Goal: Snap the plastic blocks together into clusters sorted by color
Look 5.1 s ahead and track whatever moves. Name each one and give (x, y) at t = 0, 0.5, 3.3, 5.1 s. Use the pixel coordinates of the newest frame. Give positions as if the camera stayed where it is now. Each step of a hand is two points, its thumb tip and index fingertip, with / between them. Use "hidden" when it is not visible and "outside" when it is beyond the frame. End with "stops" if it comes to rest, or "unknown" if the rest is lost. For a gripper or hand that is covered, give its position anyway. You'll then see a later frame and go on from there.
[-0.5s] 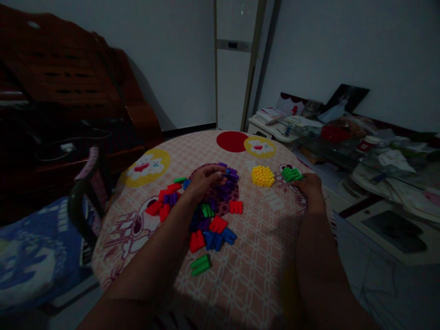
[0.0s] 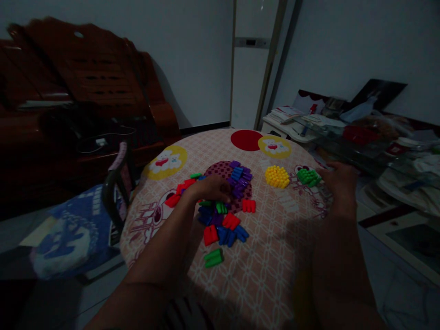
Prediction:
green plastic block: (221, 208) (227, 181) hidden hidden
left hand: (229, 199)/(229, 193) (232, 186)/(234, 180) (198, 178)/(196, 176) (245, 177)/(245, 170)
right hand: (317, 170)/(323, 167) (285, 162)/(287, 159) unknown

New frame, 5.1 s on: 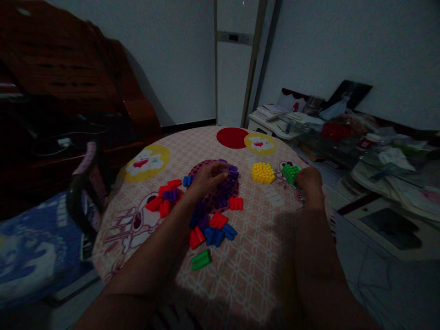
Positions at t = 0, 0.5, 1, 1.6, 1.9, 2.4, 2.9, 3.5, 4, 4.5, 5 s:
green plastic block: (191, 204) (191, 204) (189, 206) (220, 175) (236, 172) (261, 161) (283, 166) (301, 169) hidden hidden hidden
left hand: (231, 175)/(231, 168) (210, 194)/(216, 194) (192, 204)/(198, 200) (220, 171)/(217, 168) (235, 176)/(231, 170) (232, 176)/(231, 169) (224, 171)/(225, 165) (224, 172)/(224, 167) (221, 170)/(222, 165) (211, 165)/(212, 162) (204, 164)/(204, 161)

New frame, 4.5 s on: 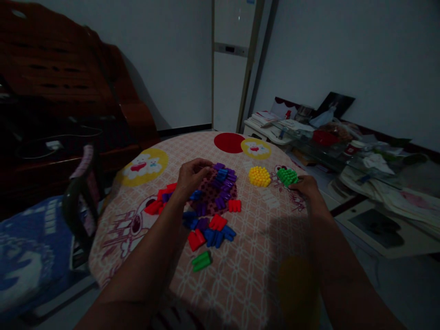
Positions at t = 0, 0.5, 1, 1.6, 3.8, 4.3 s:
left hand: (211, 169)/(211, 166) (204, 167)/(204, 165) (192, 180)/(191, 181) (175, 192)/(179, 188) (176, 195)/(181, 189) (157, 196)/(154, 192)
right hand: (288, 187)/(295, 183) (291, 186)/(295, 182) (287, 181)/(288, 176) (196, 271)/(199, 256) (302, 189)/(299, 184) (252, 198)/(251, 199)

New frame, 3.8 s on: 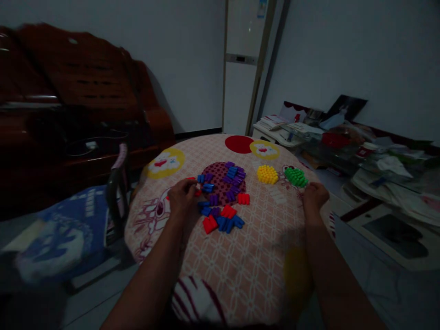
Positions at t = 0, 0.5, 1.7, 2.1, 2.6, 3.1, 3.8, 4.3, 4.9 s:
purple plastic block: hidden hidden (247, 188) (256, 191) (298, 189) (266, 191) stops
purple plastic block: hidden hidden hidden hidden hidden hidden hidden (257, 184) (272, 187)
left hand: (193, 186)/(196, 182) (176, 187)/(173, 184) (244, 189)/(246, 186) (246, 191)/(251, 187) (237, 193)/(243, 190) (242, 204)/(247, 197) (228, 183)/(230, 176) (256, 185)/(252, 180) (241, 193)/(247, 191)
right hand: (308, 187)/(306, 183) (260, 193)/(258, 195) (256, 192)/(254, 186) (255, 194)/(254, 191) (295, 190)/(295, 191) (264, 194)/(265, 194) (272, 186)/(272, 195) (264, 188)/(263, 189) (275, 188)/(275, 191)

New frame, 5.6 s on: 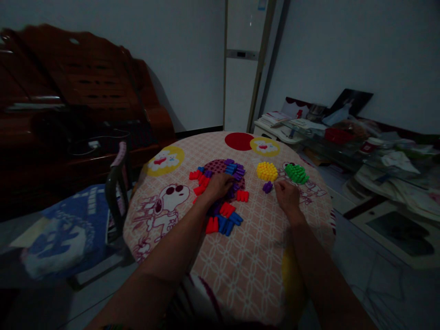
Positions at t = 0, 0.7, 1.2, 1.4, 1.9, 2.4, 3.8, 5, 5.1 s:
purple plastic block: hidden (252, 184) (276, 183) (272, 185) (271, 186) (271, 186) hidden hidden hidden
left hand: (231, 184)/(237, 181) (251, 188)/(250, 182) (243, 183)/(244, 182) (242, 183)/(243, 181) (228, 180)/(232, 177) (226, 194)/(237, 189) (239, 183)/(242, 177) (226, 188)/(227, 188) (232, 184)/(232, 184)
right hand: (276, 183)/(275, 191) (257, 188)/(256, 187) (279, 182)/(278, 184) (276, 182)/(275, 186) (275, 183)/(274, 188) (278, 182)/(277, 191) (281, 182)/(281, 185) (282, 181)/(281, 190) (274, 183)/(273, 190)

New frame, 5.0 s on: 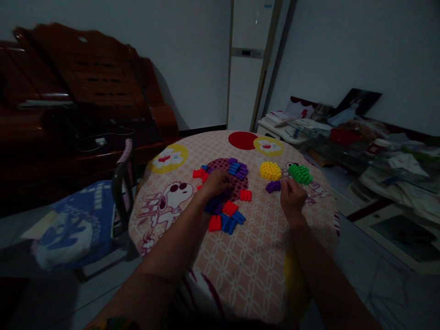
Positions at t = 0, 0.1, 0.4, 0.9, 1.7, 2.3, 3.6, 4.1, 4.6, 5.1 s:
purple plastic block: hidden (234, 189) (252, 197) (286, 188) (288, 190) (287, 188) (283, 188) (283, 188) (283, 188) hidden
purple plastic block: hidden hidden hidden hidden hidden hidden hidden hidden (252, 185) (264, 184)
left hand: (229, 187)/(230, 187) (235, 183)/(236, 183) (251, 191)/(252, 187) (250, 184)/(251, 181) (246, 183)/(250, 182) (247, 184)/(249, 183) (220, 193)/(221, 192) (228, 182)/(226, 181) (254, 186)/(248, 190) (249, 193)/(248, 189)
right hand: (286, 181)/(284, 190) (278, 182)/(276, 190) (253, 189)/(250, 194) (286, 179)/(284, 182) (290, 183)/(291, 187) (284, 194)/(285, 186) (293, 181)/(295, 179) (291, 180)/(290, 178) (252, 190)/(250, 182) (268, 181)/(269, 186)

